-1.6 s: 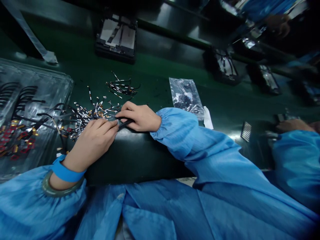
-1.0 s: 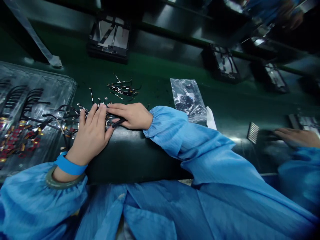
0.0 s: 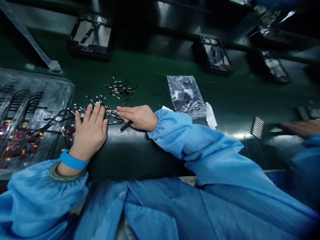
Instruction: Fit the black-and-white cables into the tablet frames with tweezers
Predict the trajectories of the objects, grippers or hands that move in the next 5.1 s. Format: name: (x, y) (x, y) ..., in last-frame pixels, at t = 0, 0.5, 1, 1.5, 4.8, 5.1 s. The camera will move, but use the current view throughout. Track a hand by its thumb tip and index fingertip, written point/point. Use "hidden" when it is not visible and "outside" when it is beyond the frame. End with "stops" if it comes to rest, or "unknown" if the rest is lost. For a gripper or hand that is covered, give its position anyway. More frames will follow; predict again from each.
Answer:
black tweezers: (126, 125) (129, 126) (130, 130) (143, 116) (215, 114) (211, 114)
tangled pile of black-and-white cables: (91, 116) (87, 115) (85, 116) (79, 118) (82, 118) (82, 118)
black tablet frame with silver panel: (91, 35) (91, 35) (91, 35) (91, 35) (147, 156) (147, 157)
left hand: (107, 121)/(104, 107) (104, 119)/(99, 105) (102, 118)/(96, 102) (106, 119)/(108, 109) (133, 144)/(124, 138) (140, 141)/(134, 137)
right hand: (122, 119)/(116, 114) (125, 119)/(117, 113) (124, 123)/(120, 117) (137, 113)/(129, 108) (200, 109)/(195, 111) (196, 110)/(195, 110)

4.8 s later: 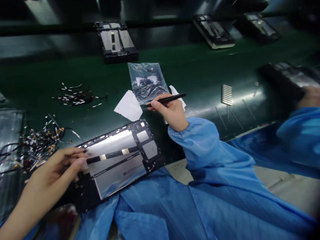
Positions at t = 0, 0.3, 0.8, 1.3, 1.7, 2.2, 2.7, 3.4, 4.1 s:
black tweezers: (166, 100) (167, 101) (164, 97) (127, 118) (104, 130) (116, 118) (121, 121) (118, 117) (79, 169)
thin black-and-white cable: hidden hidden hidden hidden hidden hidden hidden (30, 171) (62, 146)
left hand: (90, 158)/(87, 152) (96, 152)/(96, 148) (95, 149)/(97, 148) (110, 153)/(105, 142) (105, 154)/(98, 156) (72, 162)/(66, 156) (19, 181)/(7, 176) (32, 171)/(29, 174) (76, 156)/(82, 152)
right hand: (150, 100)/(152, 102) (151, 101)/(154, 100) (152, 97)/(154, 98) (112, 125)/(119, 125) (88, 133)/(102, 135) (97, 129)/(111, 125) (107, 128)/(114, 128) (105, 120)/(115, 119) (76, 157)/(70, 151)

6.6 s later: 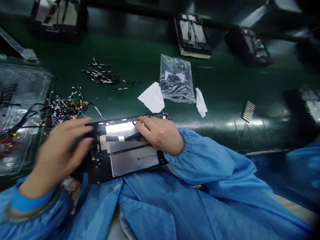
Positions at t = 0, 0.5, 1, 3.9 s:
black tweezers: (133, 137) (141, 136) (147, 137) hidden
black tablet frame with silver panel: (129, 148) (131, 147) (133, 146) (143, 135)
thin black-and-white cable: (135, 123) (136, 123) (139, 123) (131, 115)
right hand: (140, 130)/(139, 126) (147, 128)/(141, 126) (152, 128)/(145, 125) unknown

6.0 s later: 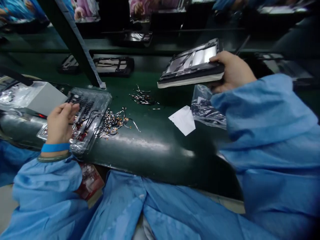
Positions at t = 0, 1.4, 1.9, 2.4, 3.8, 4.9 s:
black tweezers: (241, 47) (236, 123) (235, 121) (239, 122) (183, 125) (175, 128)
black tablet frame with silver panel: (191, 61) (159, 159) stops
right hand: (209, 63)/(211, 63) (218, 118)/(219, 118) (219, 115)/(218, 116) (221, 116)/(219, 117) (173, 122)/(170, 128) (168, 124)/(165, 129)

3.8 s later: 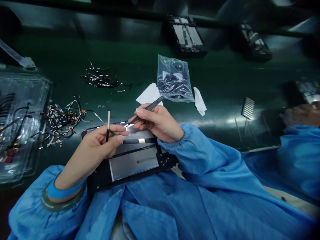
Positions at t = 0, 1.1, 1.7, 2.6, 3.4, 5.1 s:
black tweezers: (146, 111) (138, 116) (149, 109) (115, 151) (134, 106) (176, 96)
thin black-and-white cable: (108, 125) (109, 123) (93, 119) (111, 126) (112, 126) (153, 99)
left hand: (127, 137)/(125, 130) (125, 134)/(122, 134) (111, 127)/(111, 121) (118, 141)/(119, 148) (118, 134)/(126, 131) unknown
right hand: (133, 109)/(133, 116) (128, 114)/(128, 120) (129, 114)/(135, 114) (117, 133)/(115, 132) (110, 110)/(112, 113) (152, 103)/(157, 104)

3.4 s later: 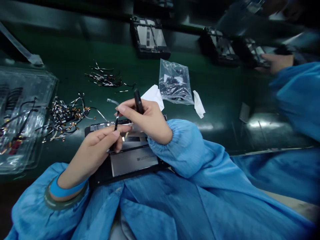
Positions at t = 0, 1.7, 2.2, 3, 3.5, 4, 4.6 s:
black tweezers: (138, 104) (178, 96) (141, 136) (140, 137) (148, 140) (149, 141) hidden
thin black-and-white cable: (117, 121) (156, 99) (136, 121) (135, 123) (138, 125) (139, 124) (141, 121)
right hand: (116, 106)/(117, 110) (156, 102)/(160, 103) (143, 123)/(136, 121) (143, 124)/(136, 125) (151, 129)/(142, 126) (151, 127)/(145, 125) (156, 128)/(147, 125)

